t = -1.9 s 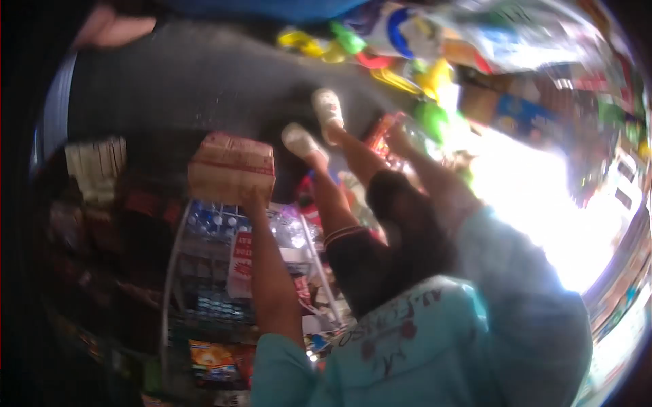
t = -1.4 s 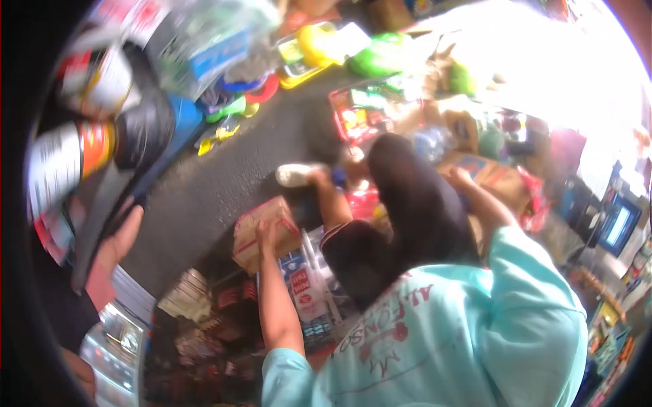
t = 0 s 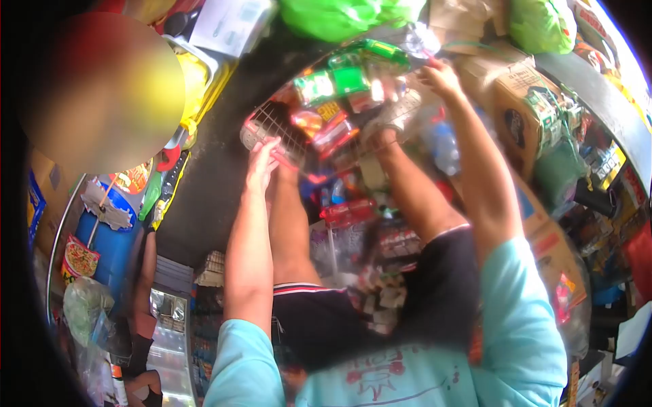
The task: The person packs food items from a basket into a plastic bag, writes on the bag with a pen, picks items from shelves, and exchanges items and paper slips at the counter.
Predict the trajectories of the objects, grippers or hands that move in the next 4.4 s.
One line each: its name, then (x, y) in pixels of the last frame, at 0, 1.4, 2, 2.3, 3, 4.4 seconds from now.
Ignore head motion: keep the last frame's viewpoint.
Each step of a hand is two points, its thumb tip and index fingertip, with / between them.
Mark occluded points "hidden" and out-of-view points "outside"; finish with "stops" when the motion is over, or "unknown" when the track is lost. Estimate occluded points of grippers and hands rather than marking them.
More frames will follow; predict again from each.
wire basket with red trim: (331, 110) (290, 119) stops
large green plastic bag: (346, 15) outside (373, 0) outside stops
clear pack of pale rolls: (377, 90) (377, 90) (377, 90) (377, 90) (334, 89) (364, 107)
left hand: (278, 139)/(274, 139) outside outside (288, 73)/(288, 69) (326, 108)/(309, 110) (340, 131)/(337, 100)
right hand: (421, 70)/(422, 67) (376, 4)/outside outside (351, 97)/(356, 89) (334, 104)/(351, 101) (360, 150)/(403, 103)

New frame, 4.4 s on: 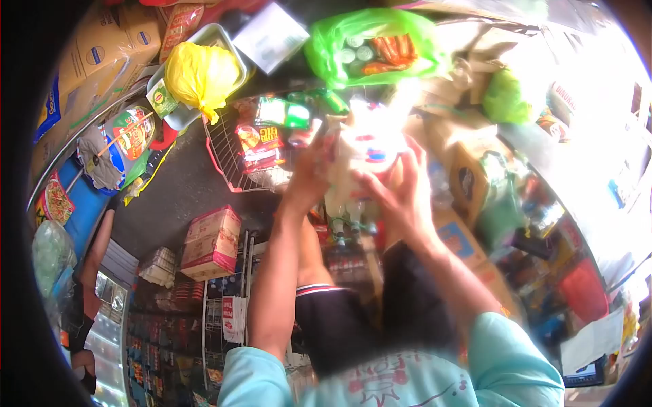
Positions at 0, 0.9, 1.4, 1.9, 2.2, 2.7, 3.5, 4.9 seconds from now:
large green plastic bag: (375, 48) (375, 48) (375, 48) (375, 48) (375, 48) (375, 48) (380, 71) (371, 51)
clear pack of pale rolls: (362, 148) (360, 146) (376, 150) (377, 159) (389, 127) (362, 68) (362, 67) (375, 63)
left hand: (343, 160)/(345, 138) (340, 156)/(344, 151) (367, 176)/(369, 152) (328, 149)/(352, 164) (348, 95)/(376, 100) (350, 45)/(350, 48) (298, 79)/(302, 77) (347, 55)/(325, 55)
right hand: (362, 174)/(392, 152) (358, 192)/(364, 156) (387, 182)/(389, 143) (398, 183)/(384, 153) (400, 143)/(392, 121) (370, 42)/(357, 36) (352, 63)/(365, 49) (381, 60)/(381, 57)

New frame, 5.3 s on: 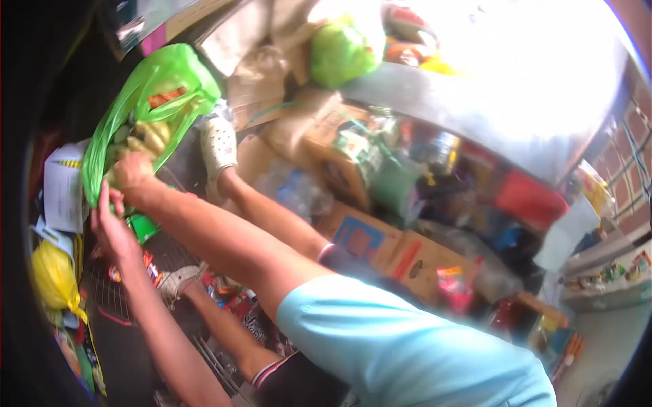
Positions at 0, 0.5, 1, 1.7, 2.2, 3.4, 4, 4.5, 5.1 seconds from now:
large green plastic bag: (151, 117) (163, 118) (163, 118) (163, 118) (163, 118) (150, 131) (134, 129) (113, 141) (114, 160)
clear pack of pale rolls: (146, 142) (136, 156) stops
bunch of red snack packets: (143, 267) (143, 267) (143, 267) (131, 263) (134, 259) (130, 125) (122, 131) (122, 99) (134, 118)
green and white snack packets: (141, 226) (141, 226) (123, 230) (159, 235) stops
left hand: (105, 185)/(111, 192) (124, 255)/(124, 248) (121, 256)/(123, 257) (146, 274)/(137, 269) (144, 297)/(141, 287) (86, 181)/(94, 180) (75, 170)/(80, 156) (80, 174)/(86, 154) (96, 224)/(98, 212)
right hand: (139, 173)/(142, 167) (153, 191)/(153, 184) (136, 246)/(122, 224) (125, 261)/(117, 251) (130, 284)/(126, 255) (120, 134)/(109, 110) (116, 157)/(101, 148) (110, 168)/(96, 164) (215, 98)/(216, 96)

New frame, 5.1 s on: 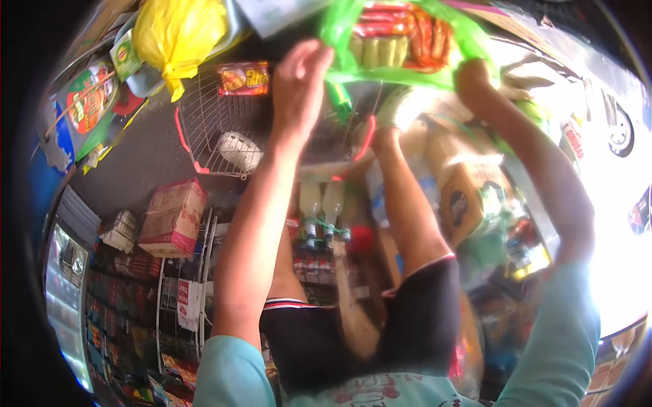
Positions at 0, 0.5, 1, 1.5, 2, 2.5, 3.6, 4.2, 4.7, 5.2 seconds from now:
large green plastic bag: (405, 41) (337, 58) (337, 58) (405, 32) (408, 41) (415, 53) (415, 53) (412, 44) (410, 43) (406, 43)
red and yellow snack packet: (242, 78) (242, 78) (240, 76) (362, 141) (434, 47) (437, 45) (437, 45) (437, 45) hidden hidden
green and white snack packets: (298, 118) (298, 118) (298, 118) (298, 118) (298, 118) (298, 118) (377, 148) (427, 75) (420, 52) (427, 37)
left hand: (328, 52)/(329, 46) (251, 117)/(239, 112) (241, 83)/(235, 85) (353, 129)/(345, 114) (434, 56)/(423, 60) (339, 130)/(330, 125) (381, 217)/(368, 140) (446, 51)/(408, 44) (399, 109)/(362, 82) (379, 110)/(361, 93)
right hand: (466, 87)/(466, 86) (328, 165)/(338, 154) (244, 90)/(266, 78) (441, 74)/(478, 60) (473, 71)/(480, 64) (393, 116)/(399, 110) (413, 156)/(402, 141) (454, 72)/(439, 65) (419, 49)/(425, 61) (406, 42)/(459, 56)

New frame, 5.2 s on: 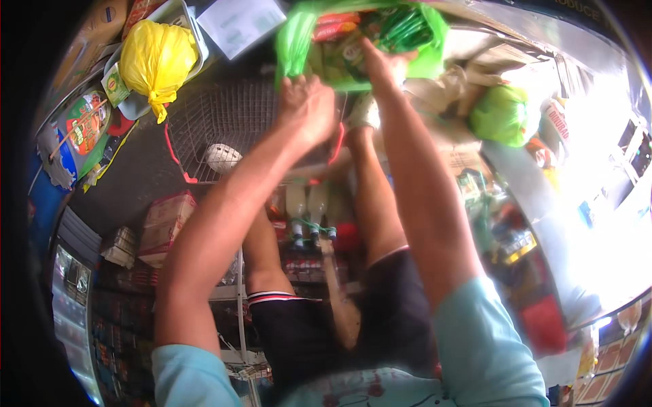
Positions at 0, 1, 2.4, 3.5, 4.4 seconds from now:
green and white snack packets: (387, 36) (363, 42) (363, 42) hidden hidden
left hand: (333, 111)/(317, 98) (319, 32)/(321, 38) (169, 282)/(164, 284) (341, 395)/(339, 373) outside
right hand: (359, 44)/(415, 50) (403, 34)/(412, 41) (361, 332)/(365, 319) (493, 361)/(492, 359) (496, 374)/(495, 372)

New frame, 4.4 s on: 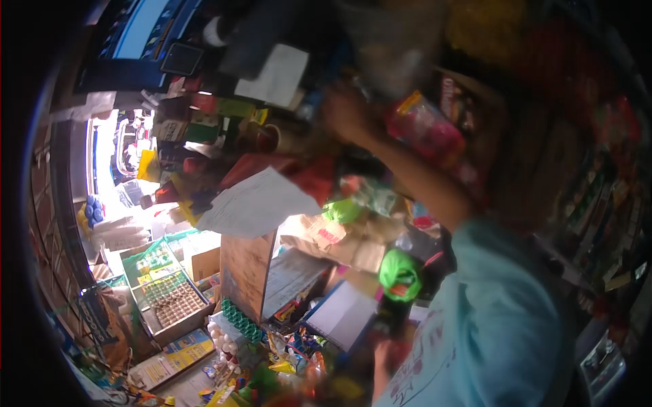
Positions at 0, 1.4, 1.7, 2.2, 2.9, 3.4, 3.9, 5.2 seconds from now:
small blue and silver packets: hidden hidden hidden (325, 89) (353, 116) (329, 123) (312, 103) hidden
left hand: (389, 340)/(390, 339) (379, 314)/(378, 313) (379, 299)/(378, 297) (351, 182)/(347, 171) (354, 133)/(344, 129) (326, 118)/(326, 114) (301, 83)/(306, 78) (301, 87)/(301, 87)
right hand: (326, 104)/(325, 95) (294, 73)/(299, 60) (297, 76)/(299, 61) (330, 92)/(328, 72) (359, 104)/(360, 105) (330, 54)/(338, 55) (334, 46)/(335, 42) (303, 67)/(301, 53)

